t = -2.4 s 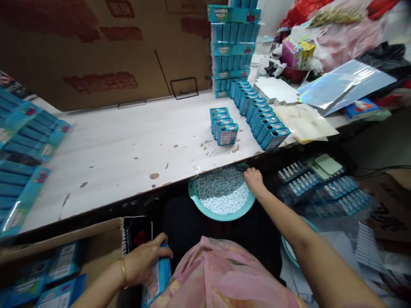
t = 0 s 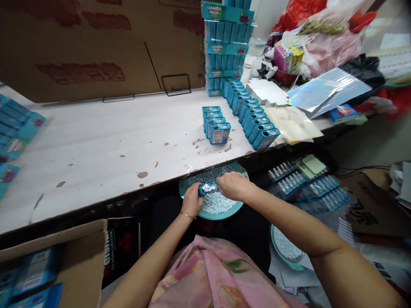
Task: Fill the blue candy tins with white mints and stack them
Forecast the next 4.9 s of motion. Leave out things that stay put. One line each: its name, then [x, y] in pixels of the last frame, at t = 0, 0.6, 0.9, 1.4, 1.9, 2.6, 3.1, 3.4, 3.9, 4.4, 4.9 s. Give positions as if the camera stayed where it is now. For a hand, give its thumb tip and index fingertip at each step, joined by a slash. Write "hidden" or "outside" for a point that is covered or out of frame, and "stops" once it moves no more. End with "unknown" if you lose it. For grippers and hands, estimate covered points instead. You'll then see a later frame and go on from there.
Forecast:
narrow metal scoop: [211, 186] [217, 190] [213, 190] [212, 186] [223, 181] [215, 183] [207, 185] [225, 181] [211, 191] [211, 185] [208, 185]
blue candy tin: [205, 189] [195, 186] [185, 187] [200, 189] [198, 187] [187, 186] [201, 189] [194, 188] [184, 188] [197, 188] [201, 189]
left hand: [201, 196]/[204, 185] [193, 192]/[190, 183] [186, 192]/[181, 185] [199, 194]/[200, 184] [195, 193]/[194, 184] [188, 192]/[183, 184] [198, 195]/[199, 185] [192, 194]/[189, 186] [185, 193]/[179, 186] [195, 194]/[194, 184] [197, 195]/[197, 185]
right hand: [221, 187]/[220, 186] [225, 192]/[223, 192] [218, 193]/[215, 189] [224, 188]/[220, 185] [235, 184]/[231, 182] [225, 189]/[220, 185] [218, 187]/[218, 189] [233, 185]/[231, 183] [216, 194]/[213, 190] [222, 188]/[217, 184] [218, 187]/[219, 189]

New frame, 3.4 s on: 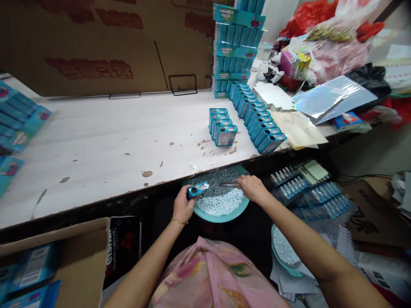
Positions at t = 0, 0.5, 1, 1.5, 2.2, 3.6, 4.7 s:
narrow metal scoop: [229, 184] [214, 193] [216, 187] [214, 188] [221, 193] [223, 186] [206, 166]
blue candy tin: [198, 190] [188, 189] [201, 190] [205, 191] [195, 190] [200, 191] [211, 173]
left hand: [196, 196]/[193, 187] [189, 194]/[183, 187] [199, 196]/[198, 186] [201, 197]/[201, 187] [192, 197]/[191, 188] [197, 199]/[197, 188] [212, 177]/[206, 164]
right hand: [237, 188]/[235, 186] [219, 196]/[215, 192] [228, 191]/[222, 186] [224, 190]/[224, 192] [227, 196]/[224, 193] [232, 191]/[229, 187] [224, 173]/[216, 162]

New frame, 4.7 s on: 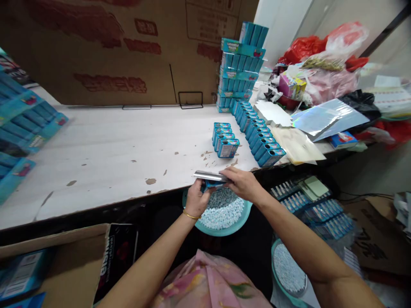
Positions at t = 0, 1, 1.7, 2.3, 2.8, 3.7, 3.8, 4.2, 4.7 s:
narrow metal scoop: [209, 176] [225, 190] [219, 205] [219, 204] [214, 199] [215, 199] [218, 197] [230, 203] [217, 199]
blue candy tin: [213, 183] [229, 155] stops
blue candy tin: hidden outside [155, 258] [171, 252] [179, 223] [209, 202] [207, 201] [199, 200] [189, 198]
left hand: [215, 187]/[209, 174] outside [148, 263]/[152, 238] [164, 259]/[171, 241] [177, 232]/[178, 217] [208, 207]/[206, 198] [207, 206]/[204, 197] [198, 206]/[196, 198] [192, 203]/[186, 196]
right hand: [226, 184]/[219, 172] [229, 199]/[228, 189] [226, 209]/[222, 204] [225, 207]/[222, 206] [222, 206]/[217, 200] [225, 199]/[223, 198] [229, 198]/[226, 197] [237, 205]/[234, 205] [225, 206]/[220, 202]

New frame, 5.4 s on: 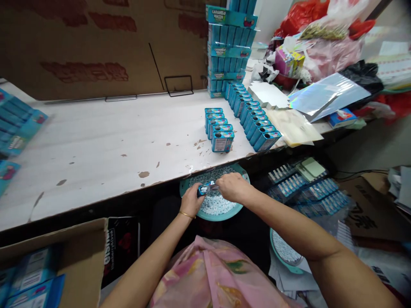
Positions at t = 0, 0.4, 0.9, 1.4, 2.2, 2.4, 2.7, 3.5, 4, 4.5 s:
narrow metal scoop: [211, 185] [228, 191] [214, 186] [216, 184] [225, 188] [211, 191] [211, 187] [210, 184] [215, 194] [213, 188]
blue candy tin: [205, 189] [193, 189] [187, 186] [205, 187] [197, 186] [191, 187] [185, 185] [204, 189] [190, 189] [200, 189]
left hand: [204, 194]/[203, 185] [193, 194]/[190, 186] [188, 192]/[184, 184] [204, 191]/[204, 182] [196, 192]/[194, 183] [191, 192]/[188, 183] [188, 189]/[183, 183] [201, 195]/[201, 186] [190, 195]/[187, 185] [199, 194]/[197, 185]
right hand: [219, 187]/[219, 188] [235, 191]/[232, 190] [222, 192]/[218, 188] [227, 187]/[222, 182] [232, 190]/[231, 188] [212, 195]/[210, 192] [219, 192]/[216, 187] [221, 188]/[220, 188] [216, 198]/[214, 196] [223, 191]/[219, 188]

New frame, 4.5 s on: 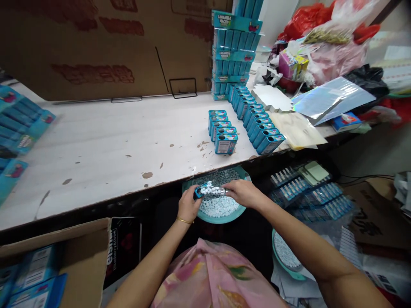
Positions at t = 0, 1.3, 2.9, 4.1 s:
narrow metal scoop: [216, 191] [229, 140] [212, 174] hidden
blue candy tin: [202, 191] [223, 145] stops
blue candy tin: hidden hidden [20, 301] [172, 208]
left hand: [201, 196]/[200, 187] [218, 159]/[209, 142] outside/[45, 261] [175, 213]/[170, 203]
right hand: [226, 194]/[222, 190] [238, 150]/[233, 141] [206, 189]/[205, 186] unknown

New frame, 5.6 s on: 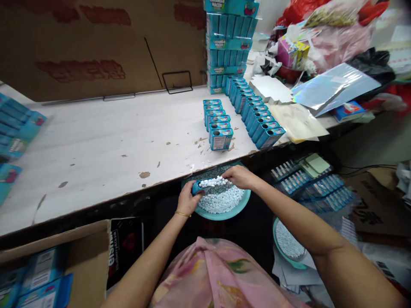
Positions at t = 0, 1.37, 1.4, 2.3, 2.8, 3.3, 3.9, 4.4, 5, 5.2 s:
narrow metal scoop: [214, 181] [219, 182] [220, 181] [212, 182] [216, 191] [220, 184] [214, 183] [214, 190] [211, 184] [210, 187]
blue candy tin: [198, 187] [189, 187] [192, 187] [204, 188] [189, 186] [193, 187] [200, 189] [187, 190] [197, 189] [201, 191]
left hand: [203, 192]/[199, 183] [193, 192]/[186, 185] [194, 192]/[188, 184] [205, 192]/[202, 184] [193, 191]/[186, 185] [196, 192]/[190, 184] [202, 193]/[199, 185] [189, 194]/[183, 188] [201, 193]/[196, 185] [203, 194]/[200, 186]
right hand: [229, 179]/[222, 182] [229, 185]/[222, 184] [229, 185]/[223, 183] [225, 179]/[222, 181] [222, 193]/[216, 192] [233, 184]/[224, 183] [229, 180]/[225, 183] [217, 193]/[212, 193] [228, 182]/[222, 184] [221, 184]/[219, 186]

